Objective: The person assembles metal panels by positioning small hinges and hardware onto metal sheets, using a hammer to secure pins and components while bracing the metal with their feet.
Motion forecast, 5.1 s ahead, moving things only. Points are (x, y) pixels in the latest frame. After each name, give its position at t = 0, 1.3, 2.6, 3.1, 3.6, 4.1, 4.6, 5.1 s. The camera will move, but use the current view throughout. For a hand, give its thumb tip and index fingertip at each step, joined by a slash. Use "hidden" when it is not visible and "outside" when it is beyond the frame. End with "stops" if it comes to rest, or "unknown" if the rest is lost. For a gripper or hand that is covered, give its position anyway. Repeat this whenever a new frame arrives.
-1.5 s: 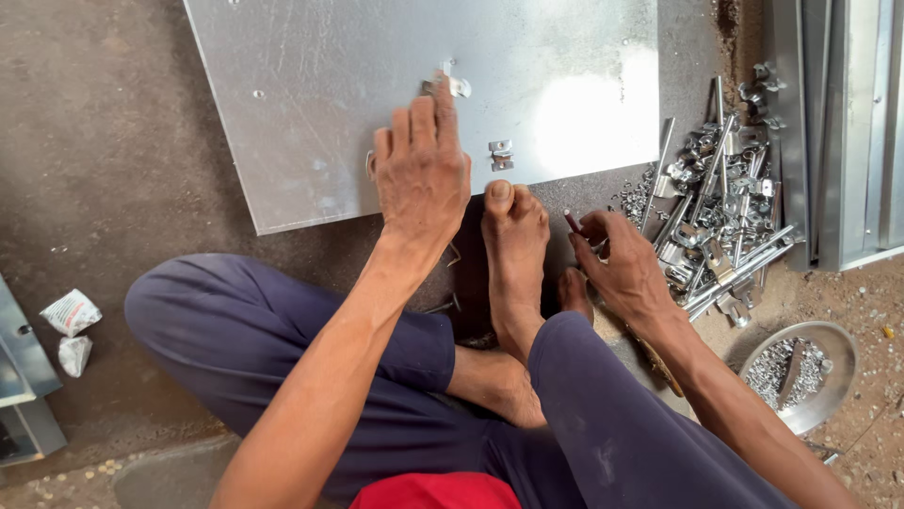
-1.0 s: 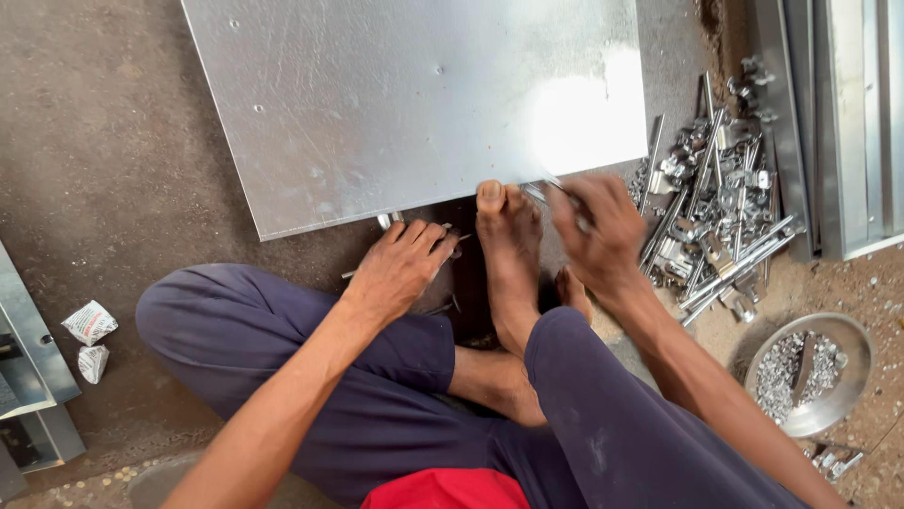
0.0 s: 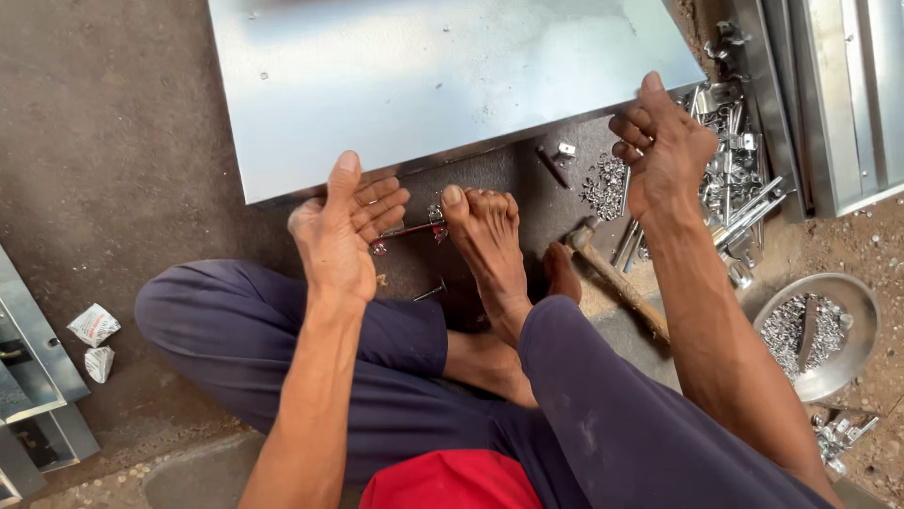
galvanized metal panel: (445, 57) (440, 83) stops
wooden-handled hammer: (616, 280) (621, 281) (597, 256) (639, 219) (666, 220) (631, 191) (648, 176) (672, 187)
dark steel punch: (428, 294) (453, 165) (469, 166) (496, 147) (506, 140) (542, 90) (543, 114) (538, 123)
left hand: (353, 178)/(379, 190) (456, 160)/(454, 141) (451, 166)/(458, 150) (491, 150)/(490, 140) (496, 146)/(497, 131) (527, 110)/(529, 92) (522, 125)/(517, 115) (524, 134)/(524, 121)
right hand: (645, 101)/(643, 129) (635, 341)/(641, 309) (618, 303)/(610, 279) (643, 302)/(636, 273) (632, 292)/(636, 256) (609, 252)/(608, 235) (635, 258)/(627, 234) (646, 276)/(648, 241)

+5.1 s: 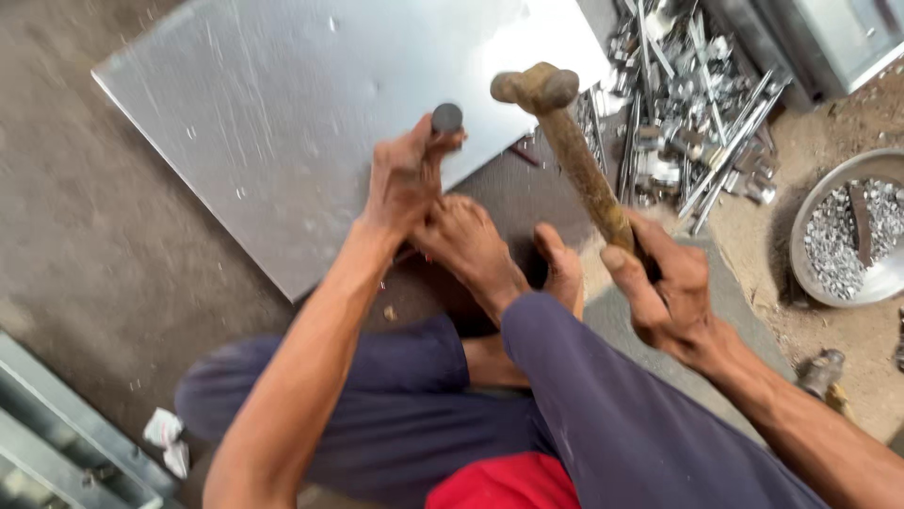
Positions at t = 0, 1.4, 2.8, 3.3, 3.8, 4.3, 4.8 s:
wooden-handled hammer: (586, 170) (511, 67) (411, 186) (582, 125) (501, 182) (523, 294) (523, 294)
dark steel punch: (445, 130) (143, 276) (300, 151) (347, 117) (300, 122) (398, 340) (398, 340)
left hand: (454, 133)/(451, 119) (187, 257)/(189, 248) (337, 130)/(336, 121) (382, 112)/(374, 102) (351, 115)/(361, 109) (348, 298)/(375, 286) (377, 280)/(316, 240)
right hand: (611, 255)/(610, 212) (566, 135)/(581, 129) (526, 225)/(529, 208) (586, 201)/(590, 208) (575, 234)/(575, 207) (581, 234)/(602, 176) (592, 142)/(578, 124)

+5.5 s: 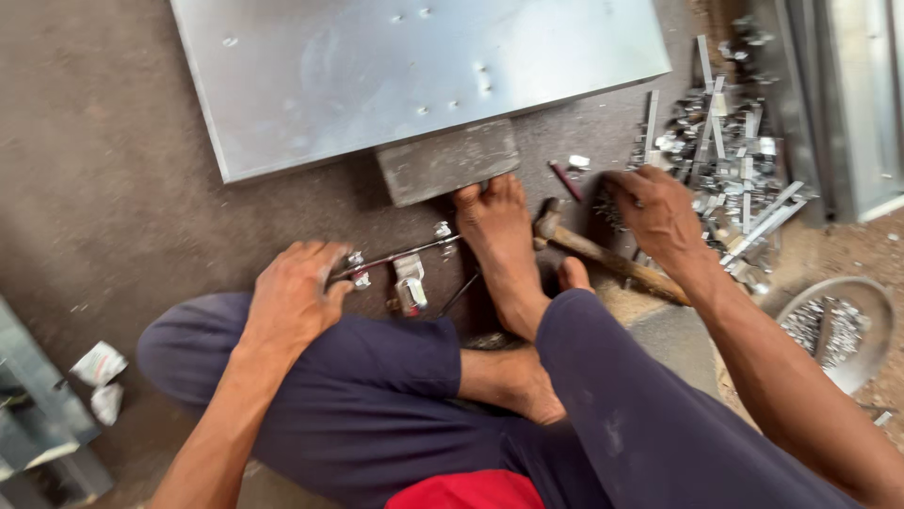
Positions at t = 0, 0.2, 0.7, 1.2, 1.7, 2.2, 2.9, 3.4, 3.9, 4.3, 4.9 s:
galvanized metal panel: (417, 42) (417, 42) (417, 42) (417, 42) (417, 42) (417, 42) (417, 42) outside outside (293, 74) (249, 1)
rectangular steel anvil block: (449, 161) (449, 161) (449, 161) (449, 161) (449, 161) (449, 161) (449, 161) (449, 161) (449, 161) (415, 117) (389, 82)
sliding latch bolt with hasp: (407, 263) (398, 262) (384, 256) stops
small shiny saddle bracket: (356, 269) (379, 253) (285, 257) (459, 207) (472, 228) (461, 141) (438, 94) (435, 113) hidden hidden hidden
left hand: (354, 286)/(351, 244) (361, 289)/(365, 246) (294, 260)/(289, 233) (459, 238)/(460, 214) (469, 254)/(466, 233) (434, 153)/(429, 137) (422, 90)/(417, 80) (280, 152)/(287, 150) (443, 144)/(467, 110) (385, 136)/(401, 157) (297, 46)/(311, 53)
right hand: (618, 186)/(615, 174) (606, 183)/(604, 175) (599, 183)/(605, 183) (480, 232)/(476, 210) (495, 227)/(486, 212) (488, 140)/(490, 126) (458, 85)/(456, 69) (432, 175)/(420, 114) (480, 38)/(496, 56) (462, 140)/(431, 153) (349, 85)/(411, 30)

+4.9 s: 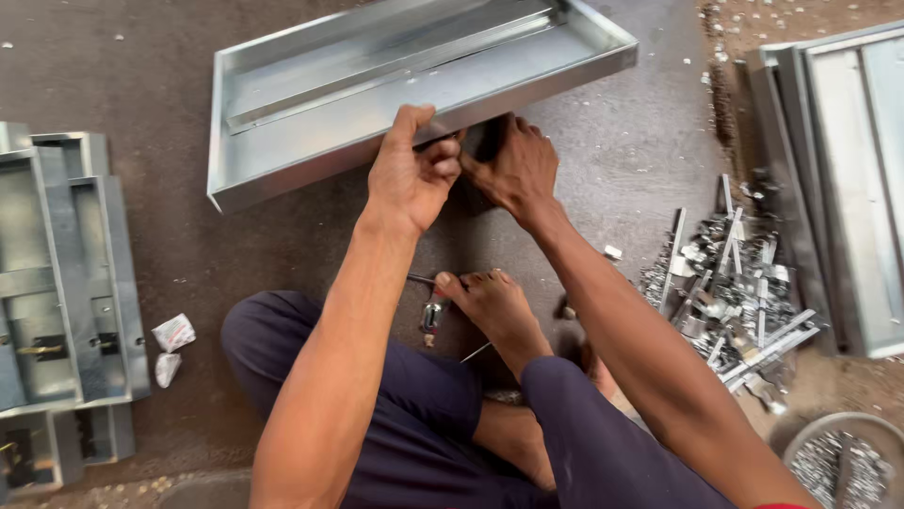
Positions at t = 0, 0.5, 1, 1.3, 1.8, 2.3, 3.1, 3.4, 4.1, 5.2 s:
galvanized metal panel: (417, 88) (416, 122) (411, 139) (410, 134) (420, 130) (424, 136) (467, 102) (476, 106) (481, 105) (487, 79)
wooden-handled hammer: (623, 309) (623, 309) (606, 312) (595, 264) (533, 205) (707, 280) (593, 123) (607, 187) hidden (647, 274)
rectangular steel anvil block: (480, 156) (492, 167) (505, 180) stops
left hand: (425, 120)/(430, 127) (477, 219)/(474, 218) (466, 208)/(451, 198) (465, 208)/(455, 196) (472, 210)/(439, 188) (473, 212)/(448, 198) (490, 194)/(460, 173) (486, 199)/(453, 176) (481, 199)/(459, 178) (593, 257)/(590, 228)
right hand: (447, 154)/(500, 126) (572, 176)/(575, 177) (645, 361)/(666, 339) (636, 332)/(635, 323) (578, 260)/(593, 284) (604, 283)/(616, 292) (598, 216)/(600, 228) (609, 273)/(603, 287) (604, 295)/(603, 280) (649, 285)/(650, 277)

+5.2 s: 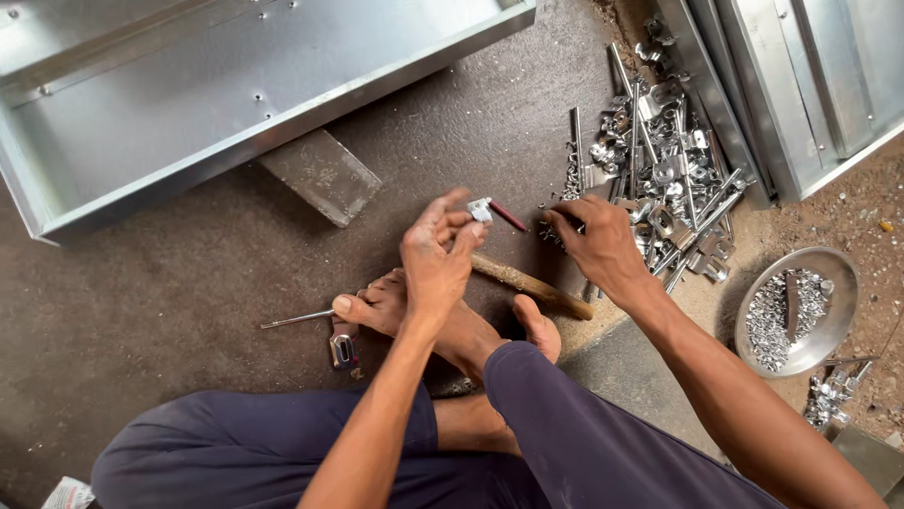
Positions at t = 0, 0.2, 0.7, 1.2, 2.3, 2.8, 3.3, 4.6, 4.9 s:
galvanized metal panel: (240, 71) (240, 71) (240, 71) (240, 71) (240, 71) (196, 17) hidden (303, 91) (270, 45)
small shiny latch catch bracket: (480, 211) (485, 222) (486, 218) (474, 217) (467, 241) (221, 58) outside hidden hidden
left hand: (476, 225)/(465, 191) (483, 233)/(480, 218) (480, 232)/(480, 225) (467, 231)/(471, 222) (392, 204)/(364, 171) outside unknown
right hand: (554, 220)/(554, 210) (553, 211)/(554, 211) (546, 206)/(553, 199) (516, 228)/(502, 210) (487, 242)/(476, 227) (257, 90)/(260, 62) outside (349, 163)/(360, 168) (317, 136)/(332, 133)

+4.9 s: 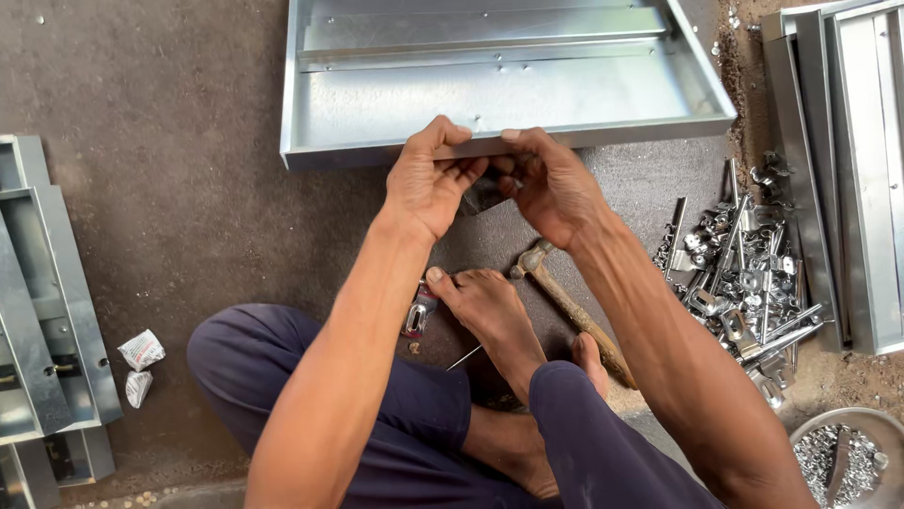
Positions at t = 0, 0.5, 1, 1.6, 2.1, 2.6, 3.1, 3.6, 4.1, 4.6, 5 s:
galvanized metal panel: (497, 64) (503, 72) (474, 125) (483, 130) (481, 153) (484, 151) (501, 118) (501, 87) (522, 110) (516, 119) (507, 120)
wooden-handled hammer: (576, 314) (576, 314) (576, 314) (593, 326) (532, 255) (763, 411) (578, 290) (600, 318) (623, 347) (613, 324) (559, 259)
rectangular steel anvil block: (483, 194) (493, 201) hidden hidden hidden hidden hidden (474, 236) stops
left hand: (459, 131)/(459, 135) (466, 136)/(463, 135) (489, 245)/(480, 224) (478, 248)/(462, 223) (477, 252)/(452, 223) (474, 252)/(452, 224) (491, 204)/(495, 201) (443, 142)/(441, 148) (407, 241)/(392, 235) (402, 165)/(366, 169) (397, 184)/(372, 175)
right hand: (510, 142)/(513, 145) (481, 215)/(506, 171) (568, 218)/(571, 222) (625, 379)/(621, 366) (573, 303)/(576, 329) (581, 314)/(576, 302) (587, 312)/(606, 286) (470, 248)/(472, 200) (526, 234)/(522, 200) (625, 356)/(632, 348) (585, 314)/(581, 322)

